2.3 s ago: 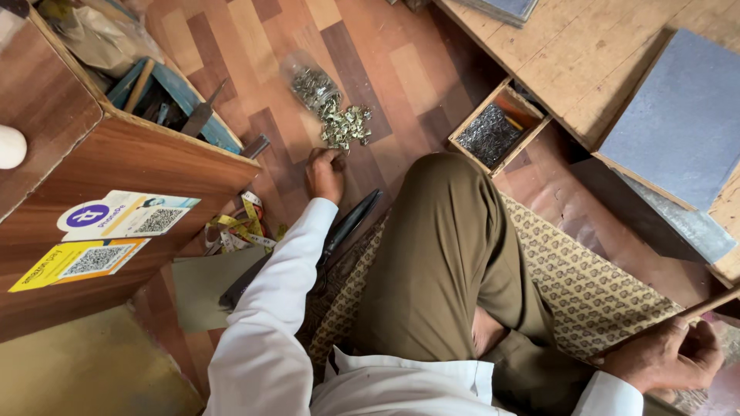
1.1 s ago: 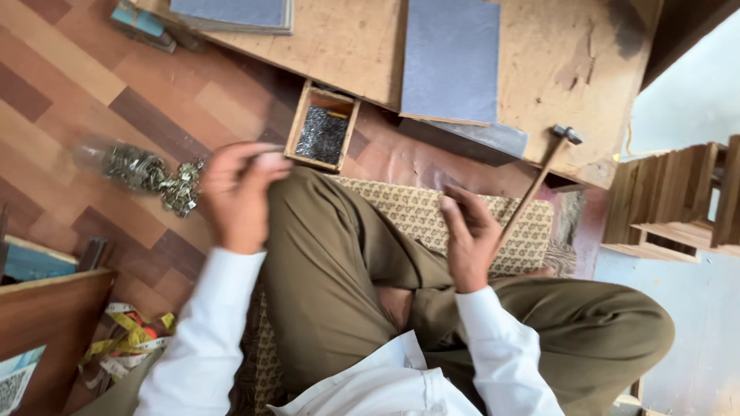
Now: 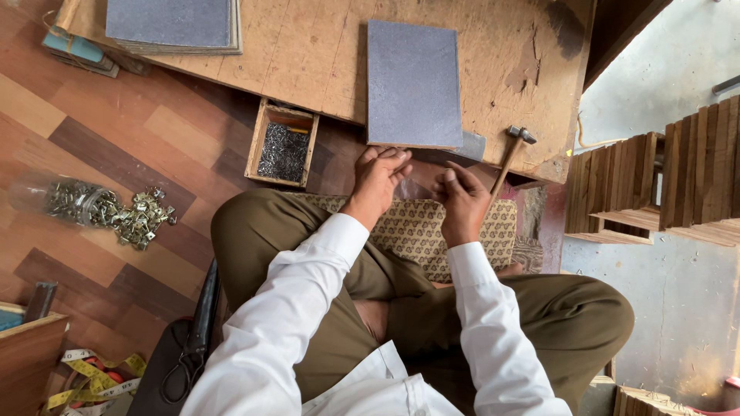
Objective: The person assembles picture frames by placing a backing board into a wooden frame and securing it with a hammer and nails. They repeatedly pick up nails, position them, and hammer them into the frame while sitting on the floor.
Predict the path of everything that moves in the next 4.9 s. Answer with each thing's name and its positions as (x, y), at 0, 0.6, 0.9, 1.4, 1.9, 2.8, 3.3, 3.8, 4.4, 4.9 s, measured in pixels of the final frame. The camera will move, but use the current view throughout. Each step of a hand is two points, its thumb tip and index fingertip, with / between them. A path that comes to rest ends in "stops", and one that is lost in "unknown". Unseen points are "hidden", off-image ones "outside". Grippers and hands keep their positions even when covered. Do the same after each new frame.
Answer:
wooden picture frame with blue-grey backing: (414, 84) (412, 96) (412, 99) (412, 100) (413, 101) (413, 99) (413, 99) (413, 99) (411, 95) (414, 91)
left hand: (400, 156)/(394, 146) (403, 158)/(403, 157) (403, 161)/(405, 159) (405, 163)/(409, 161) (406, 164)/(409, 164) (406, 161)/(411, 165) (407, 161)/(411, 165) (406, 162)/(411, 164) (404, 160)/(409, 163) (376, 144)/(370, 138)
right hand: (449, 170)/(448, 163) (423, 165)/(421, 164) (424, 166)/(427, 164) (424, 164)/(432, 165) (424, 164)/(433, 168) (423, 164)/(416, 163) (422, 161)/(415, 163) (420, 161)/(413, 162) (417, 158)/(410, 158) (465, 201)/(466, 195)

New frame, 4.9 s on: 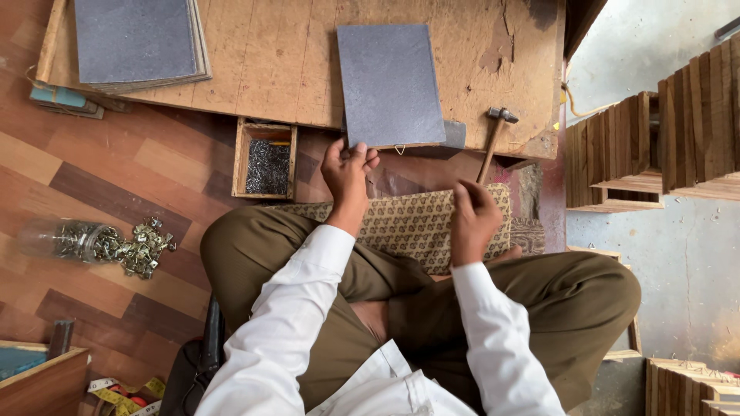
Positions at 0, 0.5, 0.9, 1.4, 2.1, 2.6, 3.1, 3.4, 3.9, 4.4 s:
wooden-handled hammer: (482, 173) (476, 174) (473, 176) (434, 203) (461, 198) (459, 201) (461, 202) (443, 192) (448, 180) (469, 170)
wooden picture frame with blue-grey backing: (391, 86) (392, 69) stops
small metal hanger: (400, 149) (400, 132) stops
small nail: hidden hidden hidden hidden (323, 132) (390, 121) (393, 125) (397, 128) (400, 128) hidden
left hand: (362, 143)/(356, 138) (337, 118)/(326, 122) (259, 175)/(266, 170) (262, 166)/(267, 165) (334, 130)/(341, 129) (387, 116)/(388, 118) (388, 122)/(390, 123) (393, 125)/(395, 124) (395, 123)/(397, 126) (382, 119)/(386, 113)
right hand: (460, 188)/(461, 182) (451, 205)/(461, 195) (446, 204)/(457, 194) (416, 236)/(424, 218) (440, 219)/(446, 208) (438, 221)/(439, 214) (451, 223)/(434, 224) (439, 230)/(446, 220) (455, 228)/(463, 213) (465, 223)/(471, 209)

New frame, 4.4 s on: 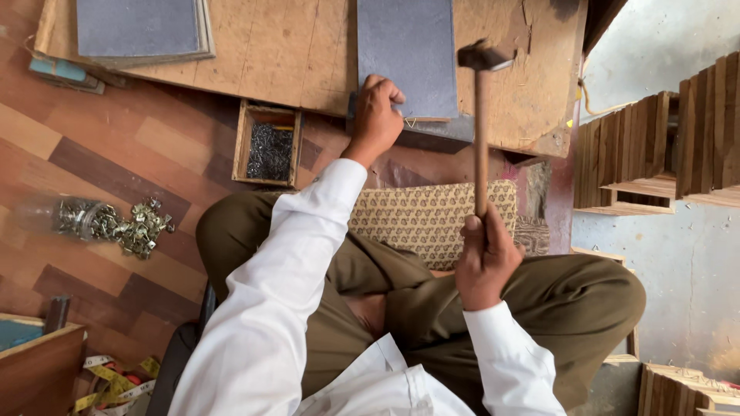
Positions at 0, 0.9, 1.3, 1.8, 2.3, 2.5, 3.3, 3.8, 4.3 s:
wooden-handled hammer: (481, 164) (464, 169) (480, 174) (479, 181) (480, 195) (480, 195) (480, 195) (480, 195) (478, 185)
wooden picture frame with blue-grey backing: (406, 55) (406, 55) (406, 55) (407, 49) (438, 71) (429, 105) (442, 20) (404, 58) (404, 58)
left hand: (391, 108)/(396, 102) (394, 112)/(397, 100) (406, 127)/(410, 108) (406, 110)/(408, 113) (330, 11)/(332, 14) (331, 69)/(334, 65) (285, 153)/(291, 153) (294, 151)/(293, 148) (382, 99)/(384, 96)
right hand: (472, 219)/(479, 205) (468, 220)/(481, 208) (473, 208)/(461, 203) (468, 197)/(455, 201) (475, 186)/(490, 162) (479, 182)/(460, 179) (492, 87)/(496, 66) (461, 139)/(475, 119) (464, 206)/(471, 197)

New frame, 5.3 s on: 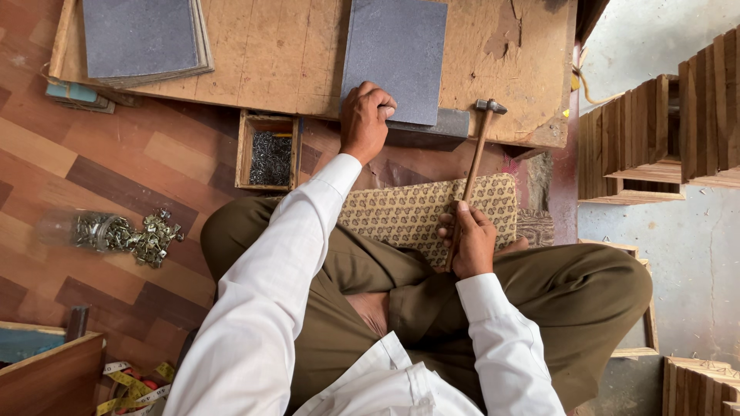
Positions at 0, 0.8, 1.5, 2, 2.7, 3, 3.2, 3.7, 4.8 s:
wooden-handled hammer: (471, 181) (434, 181) (457, 164) (445, 175) (463, 170) (461, 177) (472, 177) (480, 202) (480, 202)
wooden picture frame with blue-grey backing: (394, 60) (394, 60) (394, 60) (394, 60) (394, 60) (397, 56) (397, 48) (508, 140) (633, 312)
left hand: (389, 106)/(390, 109) (395, 112)/(397, 113) (384, 110)/(390, 101) (385, 109)/(391, 96) (391, 106)/(395, 89) (364, 100)/(349, 93) (356, 91)/(350, 80) (400, 151)/(407, 139) (325, 135)/(327, 134)
right hand: (464, 204)/(454, 205) (442, 216)/(451, 204) (457, 210)/(466, 195) (454, 211)/(461, 199) (462, 203)/(460, 204) (463, 202)/(449, 202) (463, 196)/(453, 199) (539, 191)/(520, 169) (592, 315)/(608, 313)

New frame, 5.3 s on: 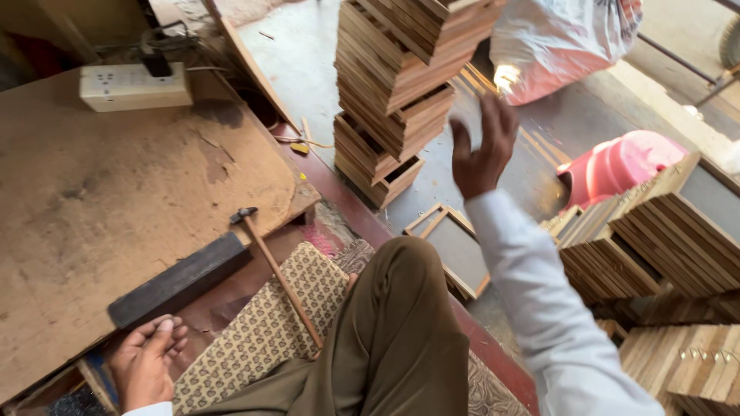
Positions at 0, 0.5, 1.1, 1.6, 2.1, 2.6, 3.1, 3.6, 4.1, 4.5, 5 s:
empty wooden frame: hidden outside (141, 247) (132, 258) stops
blue-grey backing board: outside outside outside outside outside (127, 346) (87, 286) (103, 262) (98, 270) (94, 270) (86, 274)
left hand: (166, 324)/(167, 319) (188, 300)/(188, 295) outside outside outside (143, 285)/(134, 276) (94, 303)/(42, 308) (132, 311)/(105, 296) (120, 316)/(99, 311) (122, 316)/(101, 312) (114, 314)/(98, 308)
right hand: (452, 121)/(479, 96) outside (225, 239)/(215, 235) (284, 252)/(270, 234) (273, 218)/(271, 203) (228, 273)/(216, 244) (239, 228)/(233, 217) (235, 243)/(243, 225) (231, 252)/(226, 245) (227, 247)/(224, 240) (228, 244)/(225, 239)

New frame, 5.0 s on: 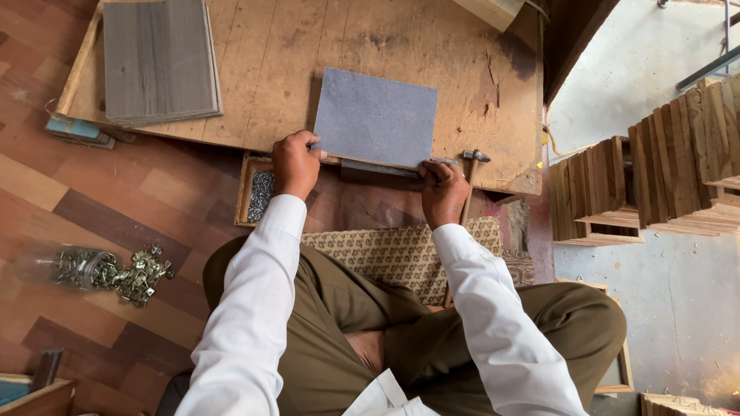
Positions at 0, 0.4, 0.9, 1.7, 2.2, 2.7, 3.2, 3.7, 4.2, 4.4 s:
blue-grey backing board: (376, 118) (375, 117) (368, 119) (370, 104) (360, 180) (386, 113) (376, 118) (373, 118) stops
left hand: (320, 150)/(316, 137) (322, 150)/(317, 138) (307, 154)/(301, 139) (311, 134)/(302, 120) (330, 120)/(317, 101) (335, 149)/(331, 128) (325, 152)/(321, 136) (320, 153)/(314, 138) (304, 152)/(297, 135) (274, 157)/(267, 142)
right hand: (423, 168)/(425, 162) (423, 167)/(425, 161) (413, 170)/(413, 165) (412, 167)/(415, 163) (414, 137)/(422, 114) (441, 144)/(447, 132) (422, 170)/(427, 163) (420, 166)/(421, 162) (411, 167)/(407, 164) (404, 165)/(401, 164)

